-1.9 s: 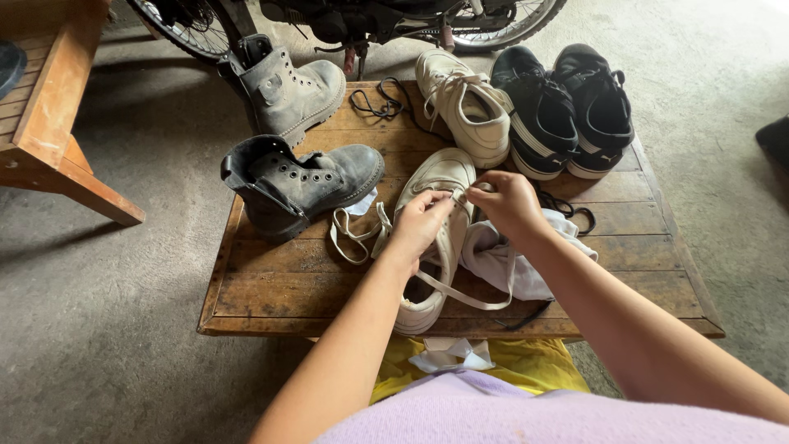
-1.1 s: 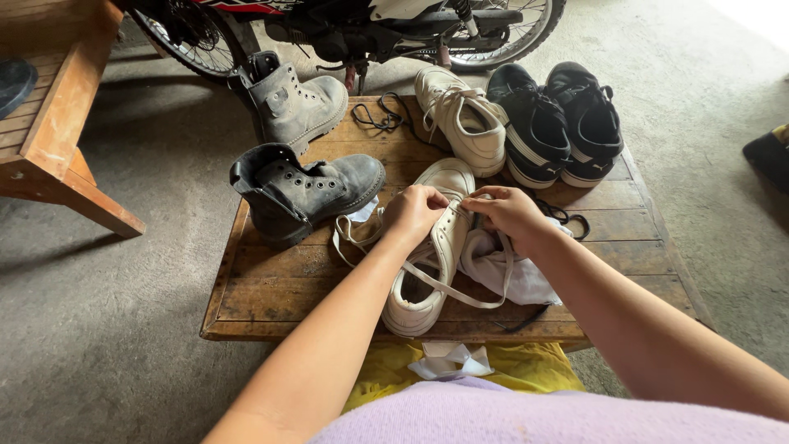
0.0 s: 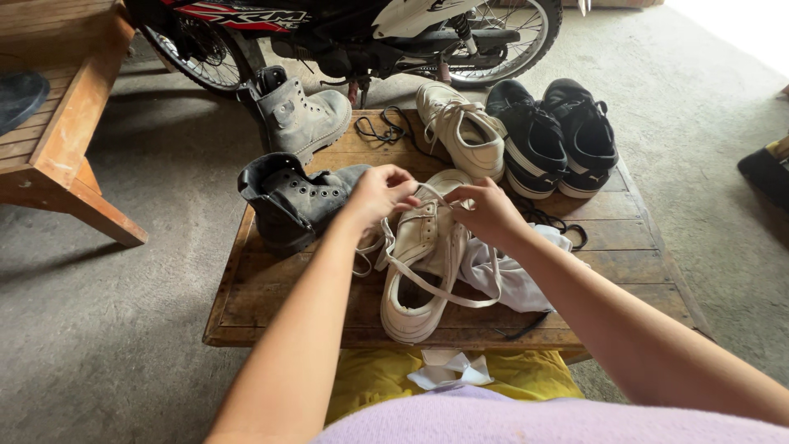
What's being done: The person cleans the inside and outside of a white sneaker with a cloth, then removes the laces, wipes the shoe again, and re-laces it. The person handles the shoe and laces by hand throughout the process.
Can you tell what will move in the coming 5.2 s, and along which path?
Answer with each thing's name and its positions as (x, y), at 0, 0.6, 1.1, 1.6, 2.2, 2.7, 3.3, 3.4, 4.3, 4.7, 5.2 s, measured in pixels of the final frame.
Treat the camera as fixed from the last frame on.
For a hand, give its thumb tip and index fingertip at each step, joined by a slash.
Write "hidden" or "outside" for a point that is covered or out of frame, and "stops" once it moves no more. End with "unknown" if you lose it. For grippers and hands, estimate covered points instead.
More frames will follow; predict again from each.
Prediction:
white sneaker: (427, 255) (432, 254) (426, 258) (425, 261) (426, 262) (429, 262) (429, 268) (429, 267) (429, 270) (432, 266) (433, 278)
white shoelace: (407, 241) (429, 218) (411, 239) (409, 239) (413, 241) (417, 241) (420, 245) (420, 244) (418, 267) (423, 256) (418, 258)
left hand: (414, 184)/(413, 185) (439, 223)/(419, 198) (423, 211)/(419, 207) (421, 210)/(418, 209) (420, 206)/(424, 209) (426, 213)/(426, 212) (429, 218)/(429, 215) (429, 217)/(429, 214) (444, 242)/(430, 229) (427, 223)/(432, 220) (428, 220)/(429, 229)
right hand: (450, 209)/(441, 198) (439, 200)/(451, 198) (441, 216)/(449, 209) (438, 225)/(447, 216) (438, 218)/(443, 212) (439, 220)/(441, 217) (445, 225)/(448, 223) (444, 226)/(447, 224) (444, 228)/(448, 223) (442, 230)/(447, 228) (440, 232)/(441, 228)

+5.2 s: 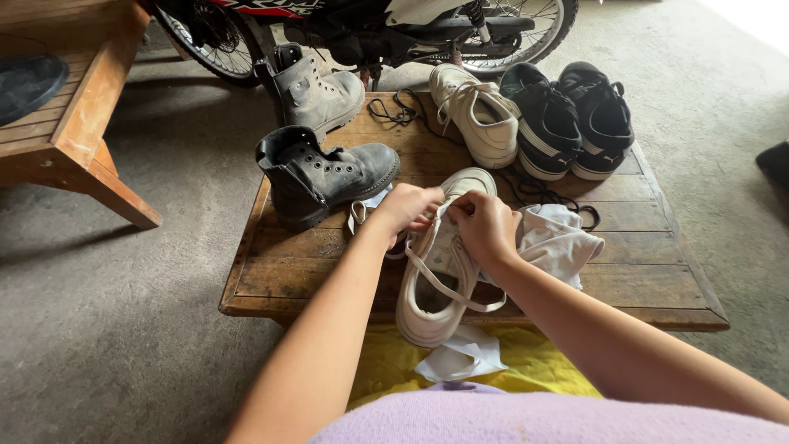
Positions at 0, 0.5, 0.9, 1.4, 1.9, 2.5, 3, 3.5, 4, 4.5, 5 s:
white sneaker: (444, 257) (448, 258) (455, 251) (469, 249) (466, 251) (460, 250) (468, 249) stops
white shoelace: (429, 237) (421, 224) (408, 212) (409, 223) (434, 219) (404, 212) (411, 219) (410, 199) (396, 189) (382, 185) (375, 215)
left hand: (439, 200)/(441, 209) (416, 186)/(419, 191) (336, 147)/(345, 152) (407, 166)/(415, 164) (430, 185)/(425, 187) (353, 165)/(349, 164) (454, 198)/(447, 194) (400, 153)/(391, 163) (325, 125)/(326, 138) (327, 115)/(321, 126) (380, 275)/(364, 262)
right hand: (452, 210)/(453, 207) (458, 221)/(459, 206) (480, 216)/(476, 200) (484, 207)/(480, 201) (453, 212)/(473, 212) (447, 218)/(472, 219) (447, 215)/(472, 203) (447, 216)/(481, 202) (446, 216)/(481, 209) (449, 220)/(484, 208) (452, 219)/(488, 200)

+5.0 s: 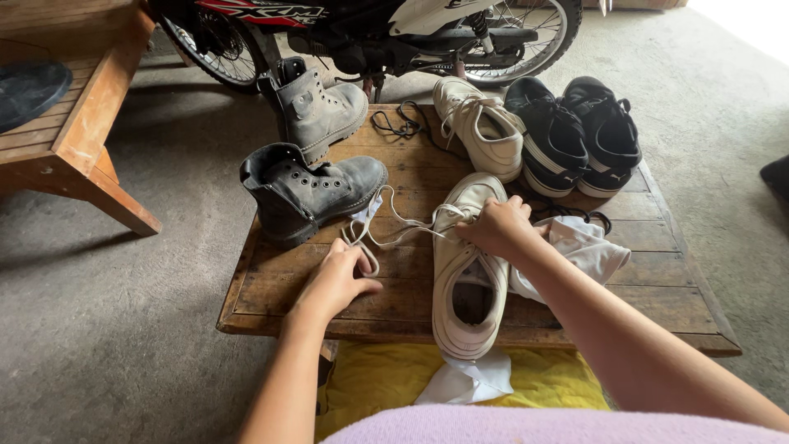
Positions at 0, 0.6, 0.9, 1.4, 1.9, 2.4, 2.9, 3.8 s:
white shoelace: (376, 228) (438, 223) (435, 210) (443, 216) (450, 207) (453, 214) (460, 223) (471, 216)
left hand: (380, 289)/(364, 276) (445, 200)/(439, 195) (433, 151)/(434, 176) (424, 190)/(444, 191) (435, 178)/(460, 179) (450, 168)/(481, 175) (442, 163)/(475, 165) (444, 163)/(492, 197)
right hand: (453, 232)/(490, 213) (460, 175)/(434, 172) (466, 178)/(449, 196) (479, 182)/(458, 180) (470, 196)/(457, 203) (491, 194)/(459, 193) (460, 200)/(454, 199) (476, 189)/(473, 193)

